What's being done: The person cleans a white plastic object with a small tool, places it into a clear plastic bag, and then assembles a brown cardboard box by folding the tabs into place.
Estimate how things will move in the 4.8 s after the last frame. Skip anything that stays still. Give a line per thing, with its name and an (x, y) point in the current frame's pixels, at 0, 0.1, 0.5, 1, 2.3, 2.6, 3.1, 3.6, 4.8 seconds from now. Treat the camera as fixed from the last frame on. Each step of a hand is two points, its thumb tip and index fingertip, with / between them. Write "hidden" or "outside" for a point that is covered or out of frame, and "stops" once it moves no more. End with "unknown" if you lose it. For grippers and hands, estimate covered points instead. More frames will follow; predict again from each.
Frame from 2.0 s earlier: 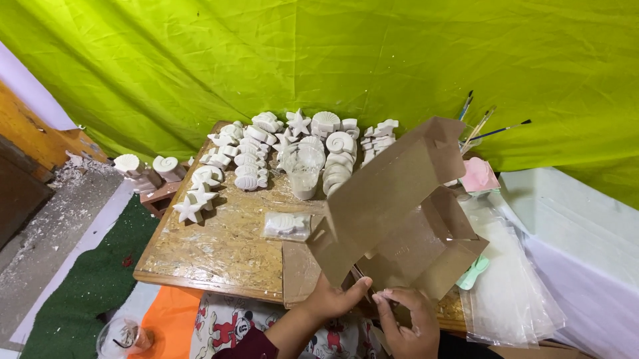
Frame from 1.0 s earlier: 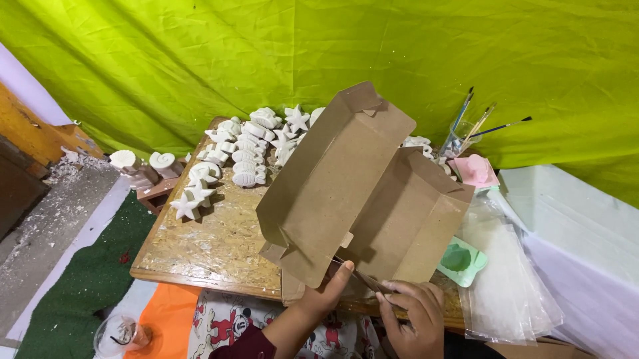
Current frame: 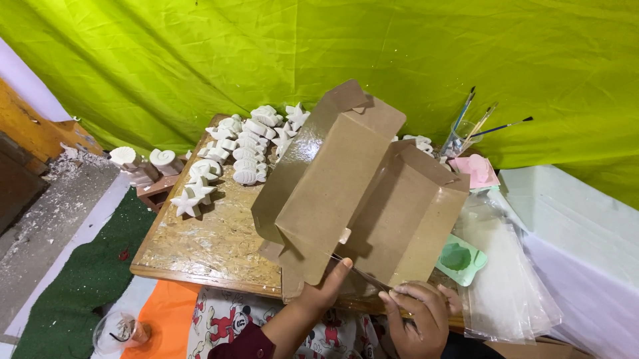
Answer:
brown cardboard box: (361, 199) (367, 198) (376, 201) (379, 201) (387, 211) (379, 220) (412, 206) (415, 204) (413, 221)
left hand: (349, 259)/(343, 239) (355, 264)/(356, 244) (358, 267)/(356, 243) (361, 270)/(362, 248) (324, 254)/(335, 244) (312, 243)/(314, 221) (302, 234)/(294, 221) (375, 305)/(362, 288) (363, 272)/(356, 270)
right hand: (382, 291)/(391, 299) (380, 288)/(389, 297) (377, 290)/(380, 287) (381, 294)/(375, 279) (469, 306)/(501, 277) (475, 291)/(466, 249) (432, 298)/(480, 252) (372, 300)/(443, 267) (390, 277)/(401, 273)

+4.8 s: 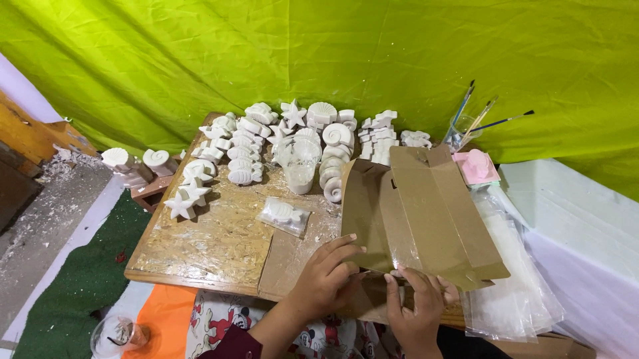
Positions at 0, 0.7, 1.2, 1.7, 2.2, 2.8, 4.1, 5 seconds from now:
brown cardboard box: (411, 219) (415, 223) (417, 222) (417, 224) (418, 225) (419, 228) (405, 225) (448, 230)
left hand: (362, 273)/(354, 271) (368, 279)/(371, 263) (366, 272)/(361, 272) (367, 272)/(377, 273) (367, 276)/(376, 274) (379, 303)/(385, 262) (365, 283)/(371, 277) (380, 323)/(374, 322)
right hand: (389, 277)/(400, 273) (380, 281)/(387, 278) (410, 297)/(407, 294) (400, 282)/(397, 287) (397, 282)/(394, 287) (397, 289)/(398, 285) (402, 315)/(399, 287) (479, 284)/(462, 273)

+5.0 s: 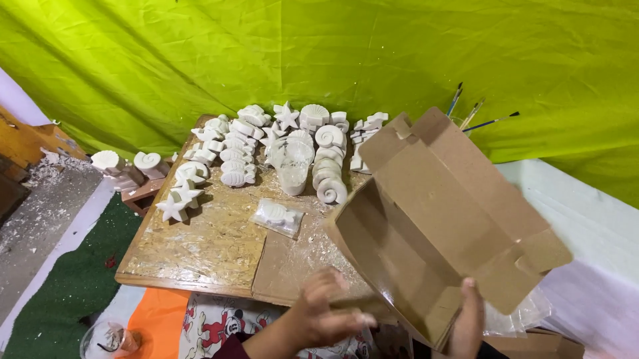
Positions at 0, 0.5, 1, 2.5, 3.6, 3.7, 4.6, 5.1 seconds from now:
brown cardboard box: (439, 229) (441, 245) (446, 240) (424, 237) (435, 239) stops
white figure in clear plastic bag: (278, 217) (278, 217) (278, 217) (281, 222) (374, 238) (373, 237) (368, 239) (373, 235)
left hand: (374, 321)/(368, 320) (352, 293)/(345, 244) (318, 253)/(311, 224) (281, 232)/(271, 222) (378, 253)/(359, 235) (371, 250)/(355, 237) (365, 243)/(345, 239) (364, 264)/(373, 235)
right hand: (470, 281)/(454, 271) (479, 284)/(461, 297) (491, 271)/(479, 267) (469, 264)/(464, 263) (474, 273)/(497, 271) stops

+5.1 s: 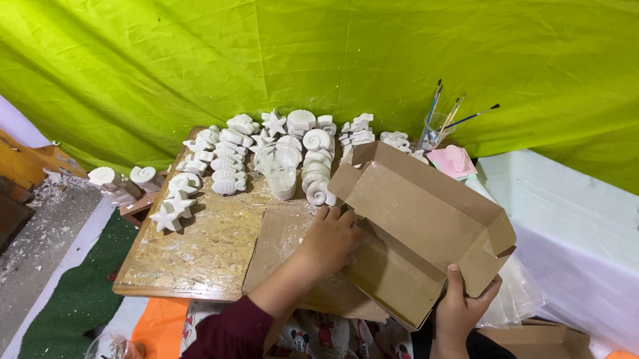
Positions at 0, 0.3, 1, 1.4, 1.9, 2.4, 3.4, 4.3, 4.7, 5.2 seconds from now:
brown cardboard box: (419, 233) (419, 233) (414, 237) (405, 230) (405, 227) (401, 215) (403, 212) (403, 221) (404, 220) (398, 223)
white figure in clear plastic bag: (361, 234) (354, 235) (333, 235) stops
left hand: (354, 263)/(362, 235) (344, 233)/(351, 220) (314, 269)/(321, 244) (321, 265)/(326, 255) (308, 192)/(311, 163) (334, 190)/(334, 157) (335, 179)/(320, 148) (312, 171)/(320, 159) (318, 172)/(324, 151) (331, 197)/(342, 166)
right hand: (457, 268)/(481, 264) (456, 268)/(482, 263) (464, 256)/(485, 252) (460, 258)/(462, 245) (477, 260)/(485, 256) (459, 251)/(473, 249) (461, 252)/(480, 237) (457, 258)/(478, 255) (455, 258)/(478, 254) (527, 266)/(517, 274)

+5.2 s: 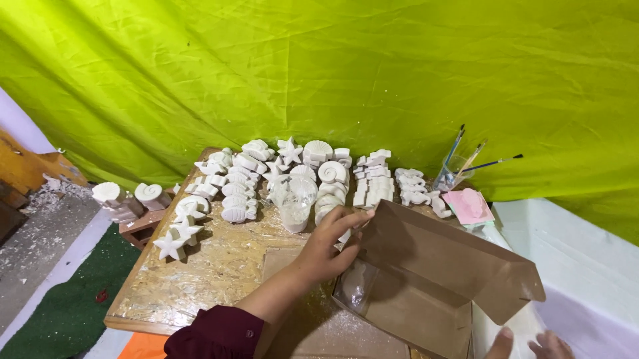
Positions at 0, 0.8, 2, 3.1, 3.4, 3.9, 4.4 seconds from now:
brown cardboard box: (429, 279) (443, 279) (438, 280) (435, 282) stops
left hand: (355, 242)/(372, 212) (364, 252)/(362, 218) (359, 227)/(357, 219) (363, 232)/(353, 221) (363, 232)/(353, 222) (364, 233)/(354, 223) (359, 229)/(356, 226)
right hand: (549, 325)/(536, 332) (368, 234)/(370, 225) (364, 252)/(371, 244) (368, 249)/(373, 240) (368, 248)/(374, 240) (367, 248)/(374, 247) (369, 249)/(373, 240)

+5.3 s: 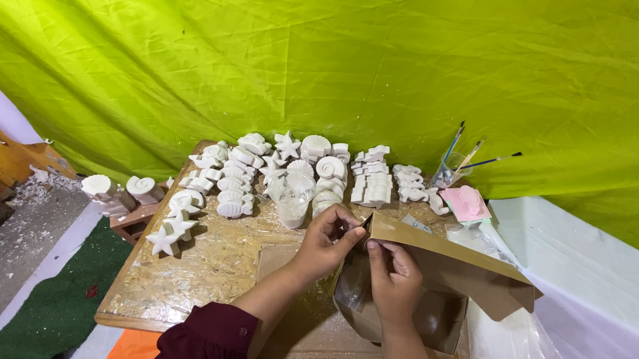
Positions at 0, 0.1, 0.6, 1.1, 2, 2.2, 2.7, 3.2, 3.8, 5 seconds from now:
brown cardboard box: (433, 283) (434, 284) (430, 280) (429, 282) (423, 286) (425, 287) (427, 291) (415, 289) (408, 281) (407, 269)
left hand: (362, 229)/(357, 226) (361, 230)/(358, 227) (364, 234)/(359, 224) (365, 245)/(367, 228) (358, 243)/(367, 225) (356, 238)/(364, 223) (384, 267)/(386, 272) outside/(486, 313) (449, 332)/(464, 307) (467, 332)/(472, 289)
right hand: (371, 246)/(373, 240) (372, 247)/(373, 242) (377, 246)/(378, 241) (379, 247)/(385, 236) (473, 334)/(490, 333) (503, 322)/(552, 313) (478, 320)/(508, 318) (481, 342)/(493, 340) (486, 332)/(486, 341) (466, 323)/(475, 306)

